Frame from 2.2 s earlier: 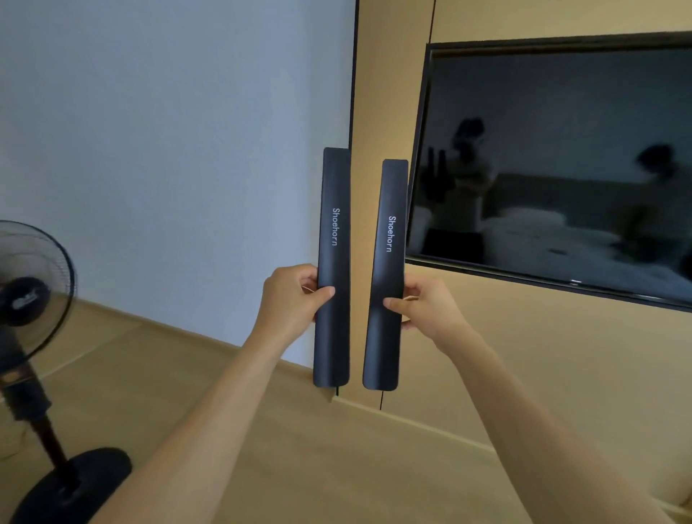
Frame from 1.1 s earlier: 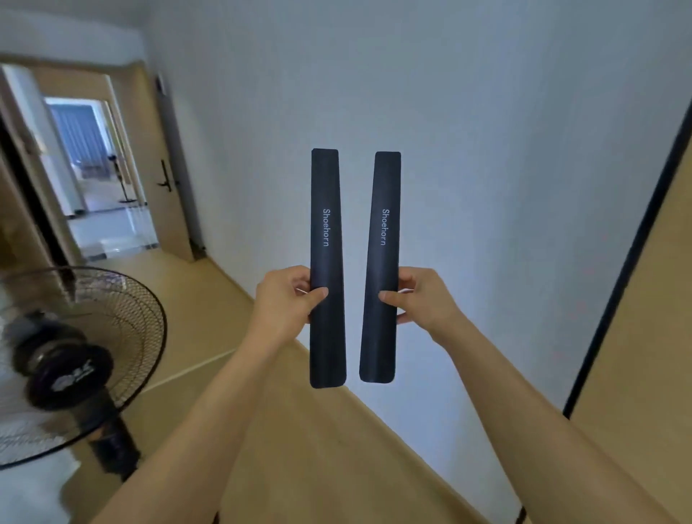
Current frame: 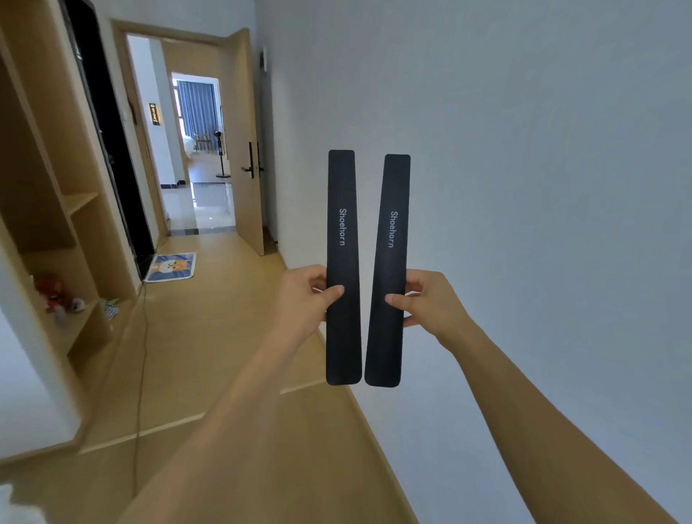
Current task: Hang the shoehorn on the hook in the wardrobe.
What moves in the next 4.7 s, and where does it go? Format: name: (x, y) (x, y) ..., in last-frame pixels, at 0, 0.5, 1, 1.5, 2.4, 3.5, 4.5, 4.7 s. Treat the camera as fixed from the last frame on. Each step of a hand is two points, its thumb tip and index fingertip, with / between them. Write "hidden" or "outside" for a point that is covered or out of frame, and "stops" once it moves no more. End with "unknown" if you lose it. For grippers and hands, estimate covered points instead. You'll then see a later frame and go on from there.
black shoehorn: (343, 268) (271, 211) (230, 176) (207, 157) (169, 144) (79, 135) outside outside
black shoehorn: (390, 270) (304, 214) (254, 181) (226, 163) (182, 147) (90, 135) outside outside
left hand: (340, 284)/(343, 277) (269, 225)/(270, 222) (229, 188)/(228, 185) (207, 167)/(207, 164) (169, 151)/(168, 150) (81, 141)/(82, 141) outside outside
right hand: (388, 295)/(384, 278) (304, 230)/(300, 221) (253, 195)/(251, 186) (227, 174)/(224, 169) (184, 157)/(181, 153) (91, 144)/(88, 140) outside outside

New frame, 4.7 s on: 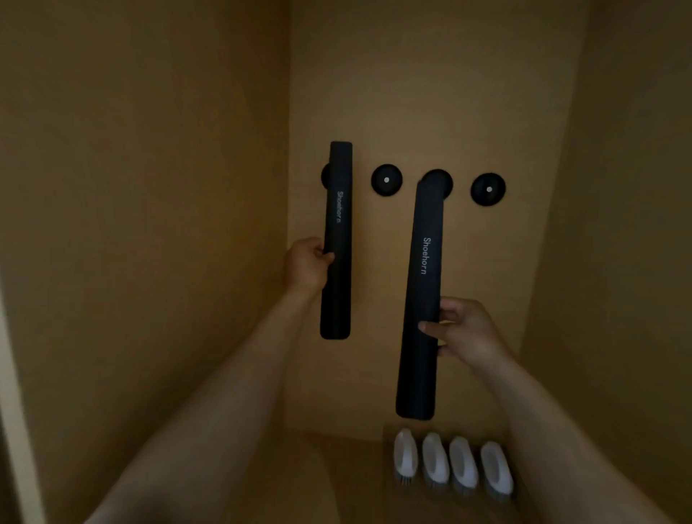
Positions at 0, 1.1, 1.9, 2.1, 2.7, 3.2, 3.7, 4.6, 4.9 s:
black shoehorn: (338, 240) (333, 205) stops
black shoehorn: (423, 299) (408, 269) (387, 221) (384, 210) stops
left hand: (329, 256)/(336, 254) (343, 226)/(337, 227) (378, 229)/(374, 242) (372, 214)/(370, 224) (370, 225)/(367, 230) (370, 226)/(366, 228) (388, 243)/(381, 231) outside/(235, 464) unknown
right hand: (418, 326)/(415, 306) (406, 293)/(402, 277) (416, 296)/(411, 288) (416, 296)/(414, 287) (425, 290)/(412, 280) (433, 291)/(421, 278) (425, 291)/(430, 280) outside/(309, 460) unknown

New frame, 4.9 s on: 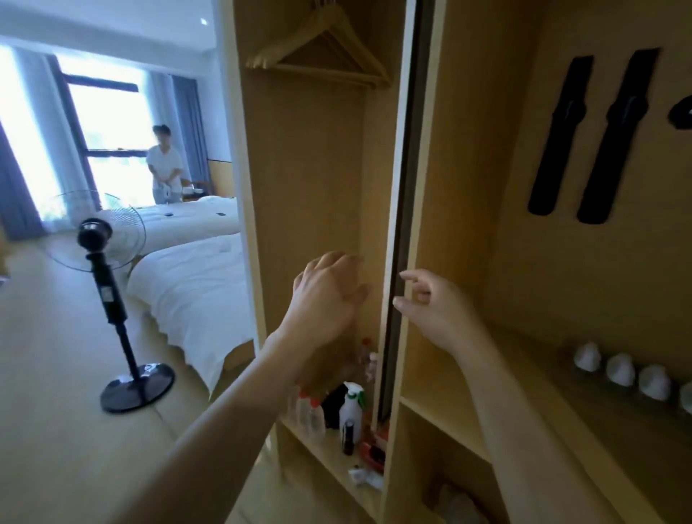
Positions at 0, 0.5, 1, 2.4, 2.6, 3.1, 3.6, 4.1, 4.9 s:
left hand: (366, 284)/(364, 257) (58, 335)/(57, 305) outside outside outside outside outside outside (27, 196)/(27, 193)
right hand: (393, 294)/(398, 265) (107, 340)/(121, 309) (11, 364)/(24, 343) outside outside outside outside outside (31, 200)/(39, 198)

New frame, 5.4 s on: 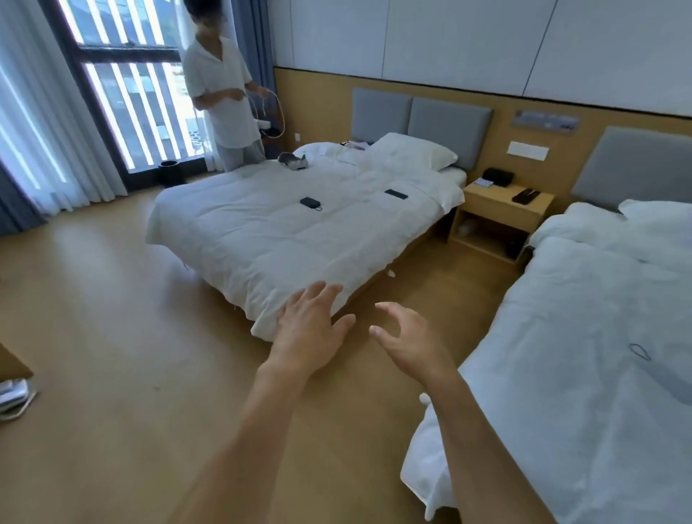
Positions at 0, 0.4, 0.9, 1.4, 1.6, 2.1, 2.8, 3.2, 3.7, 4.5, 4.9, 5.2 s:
black shoehorn: (522, 194) (522, 194) (522, 194) (522, 194) (522, 194) (522, 194) (522, 194) (522, 194) (522, 194) (522, 195) (526, 190) (552, 175)
left hand: (353, 310)/(341, 280) (364, 245)/(361, 227) (394, 185)/(391, 175) (432, 171)/(431, 164) (445, 162)/(445, 156) (476, 151)/(478, 146) (509, 141)/(508, 137) (524, 147)/(526, 144) (525, 159)/(526, 158) (522, 195)/(516, 196) (523, 190)/(520, 191) (544, 177)/(543, 176)
right hand: (371, 323)/(376, 299) (386, 263)/(397, 252) (401, 193)/(409, 187) (436, 183)/(444, 178) (450, 172)/(459, 168) (479, 156)/(488, 154) (514, 146)/(519, 144) (532, 151)/(538, 150) (539, 159)/(544, 161) (528, 199)/(532, 199) (535, 198)/(536, 198) (558, 185)/(561, 185)

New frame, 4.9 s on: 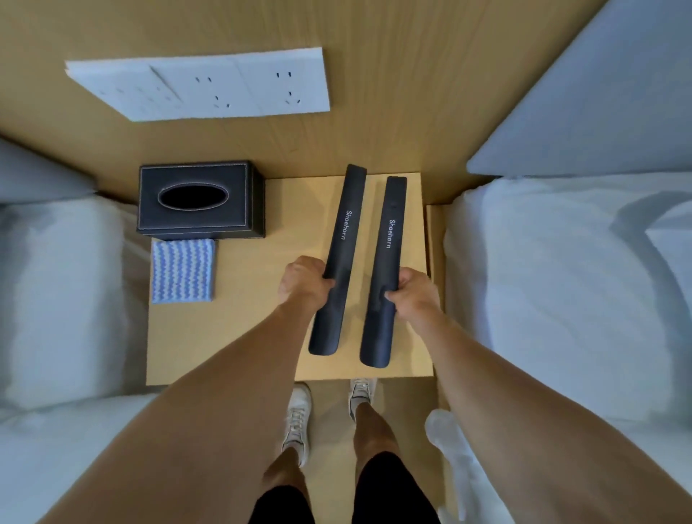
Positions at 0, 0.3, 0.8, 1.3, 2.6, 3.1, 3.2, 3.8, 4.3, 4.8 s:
black shoehorn: (339, 260) (414, 235) hidden hidden hidden hidden hidden hidden hidden hidden
left hand: (332, 278)/(324, 280) (387, 265)/(382, 272) unknown
right hand: (386, 294)/(386, 283) (457, 294)/(466, 273) unknown

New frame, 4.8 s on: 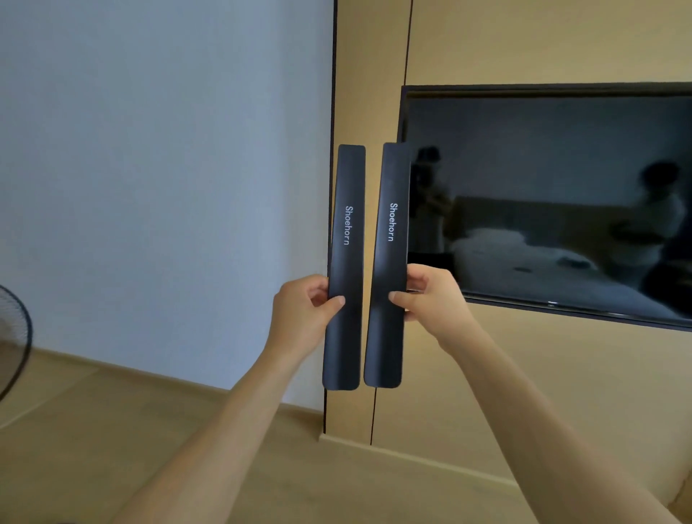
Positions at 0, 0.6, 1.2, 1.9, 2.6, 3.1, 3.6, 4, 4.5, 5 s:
black shoehorn: (346, 268) (290, 222) (214, 216) (135, 203) (74, 186) (21, 178) outside outside outside outside
left hand: (341, 296)/(343, 295) (286, 242)/(291, 239) (213, 232)/(216, 230) (136, 215)/(138, 212) (79, 197)/(77, 195) (23, 188)/(25, 185) outside outside outside outside
right hand: (391, 293)/(383, 273) (313, 241)/(307, 230) (235, 231)/(229, 223) (157, 212)/(153, 206) (97, 198)/(91, 193) (41, 188)/(36, 183) outside outside outside outside

